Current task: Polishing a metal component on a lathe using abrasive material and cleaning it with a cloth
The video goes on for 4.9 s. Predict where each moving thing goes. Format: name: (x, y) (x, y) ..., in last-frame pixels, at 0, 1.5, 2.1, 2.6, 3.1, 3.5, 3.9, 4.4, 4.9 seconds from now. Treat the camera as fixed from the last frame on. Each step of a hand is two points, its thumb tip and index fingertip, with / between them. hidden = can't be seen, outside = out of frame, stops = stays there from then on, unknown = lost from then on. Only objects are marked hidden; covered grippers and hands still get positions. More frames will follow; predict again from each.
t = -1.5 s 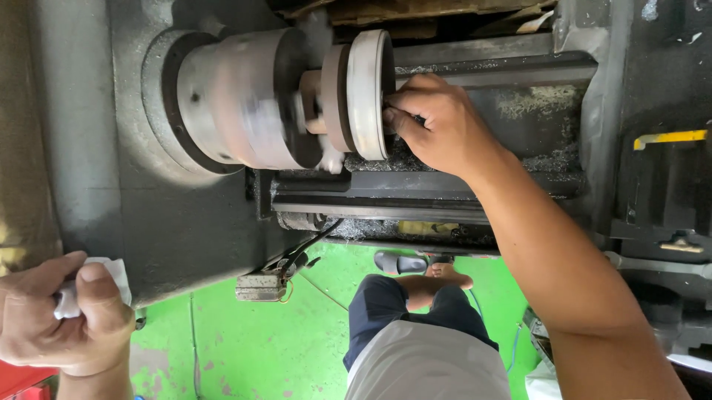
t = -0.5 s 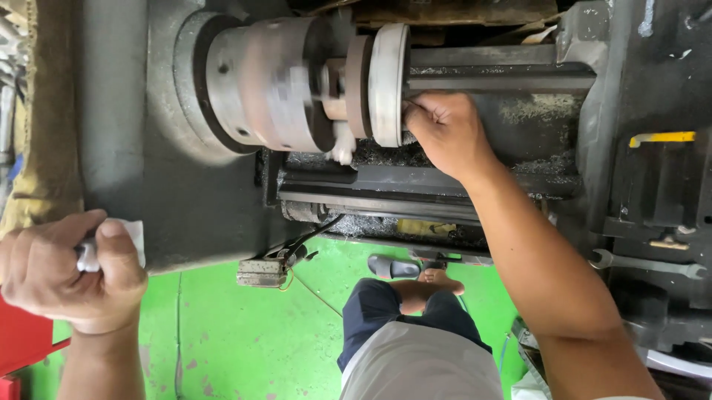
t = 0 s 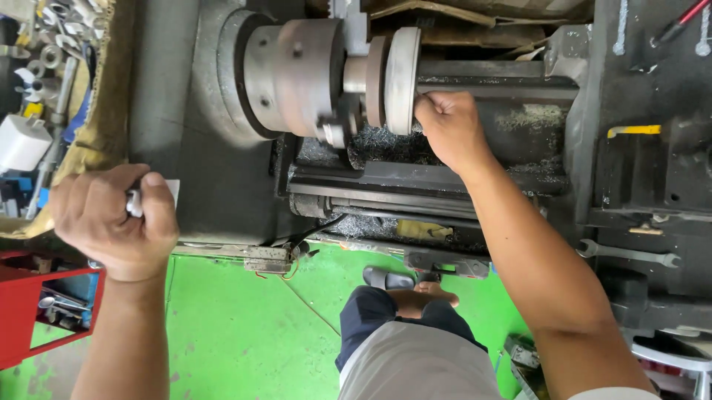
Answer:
right hand: (418, 101)/(438, 129) (417, 77)/(416, 84) (426, 82)/(417, 82) (415, 86)/(415, 84) (405, 90)/(412, 85) (414, 90)/(410, 79) (411, 102)/(410, 107) (416, 107)/(416, 121) (413, 94)/(408, 79)

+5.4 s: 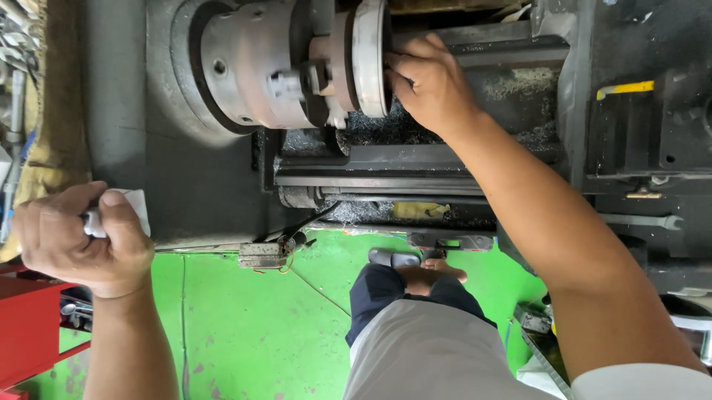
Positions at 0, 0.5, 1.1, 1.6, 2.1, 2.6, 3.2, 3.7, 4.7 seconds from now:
left hand: (96, 191)/(102, 191) (97, 189)/(100, 189) (97, 192)/(98, 190) (94, 195)/(96, 191) (96, 194)/(99, 191) (95, 193)/(99, 187) (96, 194)/(100, 192) (92, 198)/(97, 194) (89, 211)/(91, 209)
right hand: (386, 74)/(381, 63) (383, 74)/(377, 64) (385, 66)/(383, 53) (385, 72)/(379, 58) (386, 78)/(381, 77) (385, 82)/(380, 78) (384, 81)/(399, 106) (385, 78)/(405, 110) (470, 72)/(460, 77)

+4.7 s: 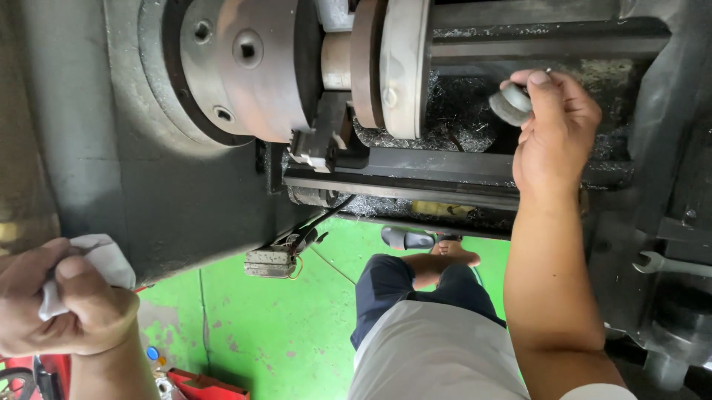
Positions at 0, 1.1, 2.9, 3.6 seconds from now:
white cloth: (95, 267) (88, 279) (85, 258) (78, 284)
small gray abrasive wheel: (512, 103) (435, 87) (461, 215) (476, 208)
left hand: (56, 262)/(66, 249) (47, 275)/(67, 284) (34, 249)/(43, 285) (24, 289)/(60, 312)
right hand: (535, 76)/(520, 80) (426, 91)/(423, 89) (471, 217)/(464, 209) (441, 226)/(440, 221)

